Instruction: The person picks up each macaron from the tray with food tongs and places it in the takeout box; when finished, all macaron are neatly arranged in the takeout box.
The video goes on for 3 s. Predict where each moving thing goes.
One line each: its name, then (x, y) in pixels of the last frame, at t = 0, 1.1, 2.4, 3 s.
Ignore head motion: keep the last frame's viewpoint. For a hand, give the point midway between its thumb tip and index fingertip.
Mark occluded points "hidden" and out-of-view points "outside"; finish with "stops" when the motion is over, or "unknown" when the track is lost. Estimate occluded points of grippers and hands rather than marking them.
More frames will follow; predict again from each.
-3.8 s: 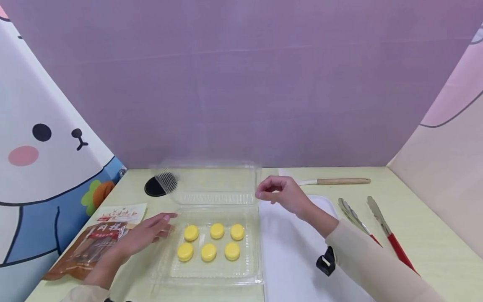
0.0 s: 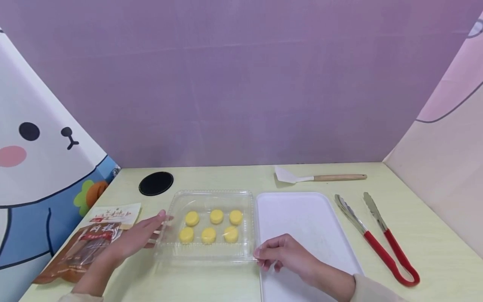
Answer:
left hand: (166, 217) (157, 261) stops

